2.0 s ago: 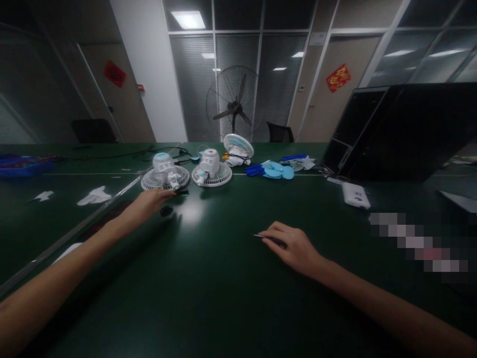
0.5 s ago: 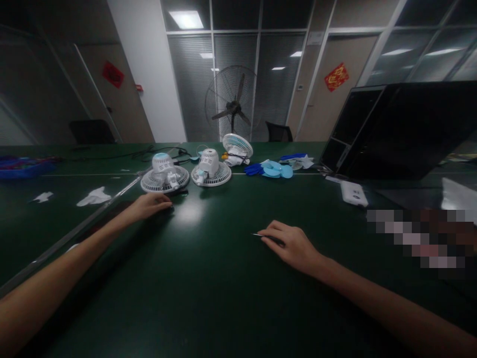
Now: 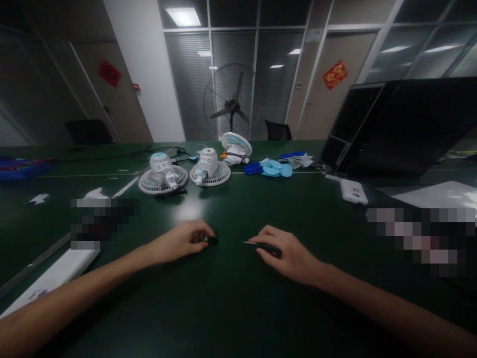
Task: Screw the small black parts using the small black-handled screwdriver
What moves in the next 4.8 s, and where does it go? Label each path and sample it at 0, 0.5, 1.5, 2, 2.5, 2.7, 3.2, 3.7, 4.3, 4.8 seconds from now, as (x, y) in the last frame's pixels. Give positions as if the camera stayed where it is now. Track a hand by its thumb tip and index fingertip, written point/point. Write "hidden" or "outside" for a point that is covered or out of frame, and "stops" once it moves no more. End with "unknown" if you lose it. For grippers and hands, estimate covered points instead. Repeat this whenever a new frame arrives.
small black-handled screwdriver: (262, 246) (255, 270) (259, 257) (261, 246) (264, 243) (264, 243) (263, 243) (261, 245) (260, 247) (262, 249)
small black part with green circuit board: (212, 241) (231, 269) (222, 202) (214, 217) (183, 194) (180, 196) (182, 194) (181, 193) (233, 246) (235, 248)
left hand: (207, 245)/(213, 238) (226, 279)/(235, 269) (219, 205)/(223, 199) (209, 224)/(217, 214) (182, 199)/(184, 193) (181, 201)/(179, 195) (180, 195)/(178, 195) (185, 194)/(182, 194) (238, 248)/(239, 244) (240, 254)/(242, 250)
right hand: (260, 252)/(250, 243) (254, 276)/(239, 268) (259, 262)/(247, 254) (262, 253)/(251, 244) (264, 249)/(254, 241) (263, 250)/(253, 241) (262, 250)/(252, 241) (261, 251)/(250, 243) (261, 253)/(251, 247) (264, 254)/(255, 249)

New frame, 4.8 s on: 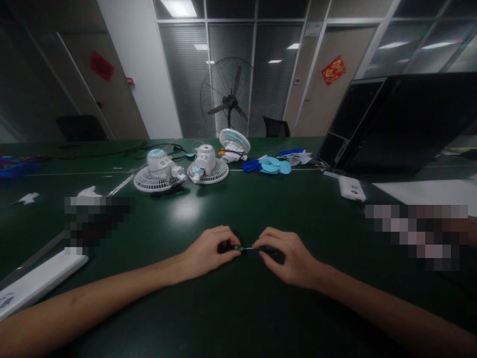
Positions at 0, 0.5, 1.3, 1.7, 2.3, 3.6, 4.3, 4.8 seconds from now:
small black-handled screwdriver: (262, 250) (260, 251) (250, 252) (249, 255) (251, 257) (234, 254) (246, 252) (252, 254)
left hand: (239, 255)/(240, 251) (239, 256)/(240, 252) (241, 261)/(243, 255) (240, 260)/(242, 254) (241, 267)/(244, 259) (237, 261)/(242, 239) (236, 255)/(242, 235) (238, 259)/(245, 235)
right hand: (263, 255)/(254, 250) (261, 257)/(251, 252) (253, 256)/(251, 256) (254, 258)/(255, 260) (252, 259)/(252, 260) (242, 261)/(241, 259) (250, 256)/(249, 257) (249, 255)/(247, 256)

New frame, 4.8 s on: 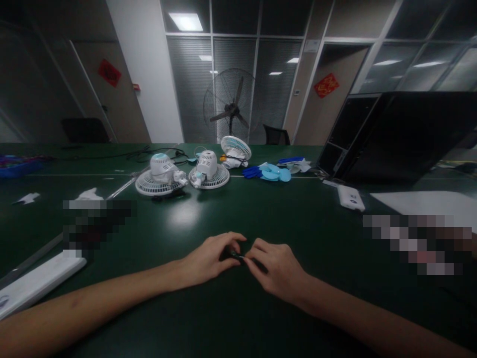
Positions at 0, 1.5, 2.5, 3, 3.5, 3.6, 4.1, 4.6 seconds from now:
small black-handled screwdriver: (253, 261) (278, 238) (278, 239) (278, 239) (276, 240) (273, 244) (266, 261) (258, 259)
small black part with green circuit board: (233, 253) (185, 206) (186, 206) (185, 204) (201, 215) (215, 229) (238, 256) (235, 255)
left hand: (239, 266)/(246, 241) (183, 211)/(178, 207) (184, 203)/(182, 203) (187, 202)/(186, 203) (204, 218)/(203, 216) (216, 232)/(217, 228) (243, 265)/(244, 257) (245, 265)/(245, 258)
right hand: (250, 261)/(248, 263) (273, 240)/(270, 239) (273, 240)/(270, 239) (273, 240)/(270, 240) (271, 242)/(267, 241) (267, 246)/(264, 245) (259, 261)/(254, 261) (252, 259)/(249, 259)

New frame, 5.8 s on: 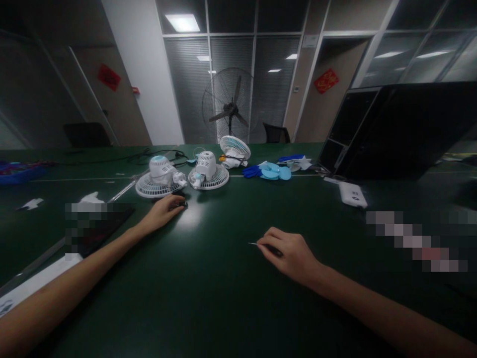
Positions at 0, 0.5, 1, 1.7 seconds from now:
left hand: (183, 208)/(184, 200) (174, 210)/(172, 209) (185, 203)/(184, 202) (186, 207)/(185, 207)

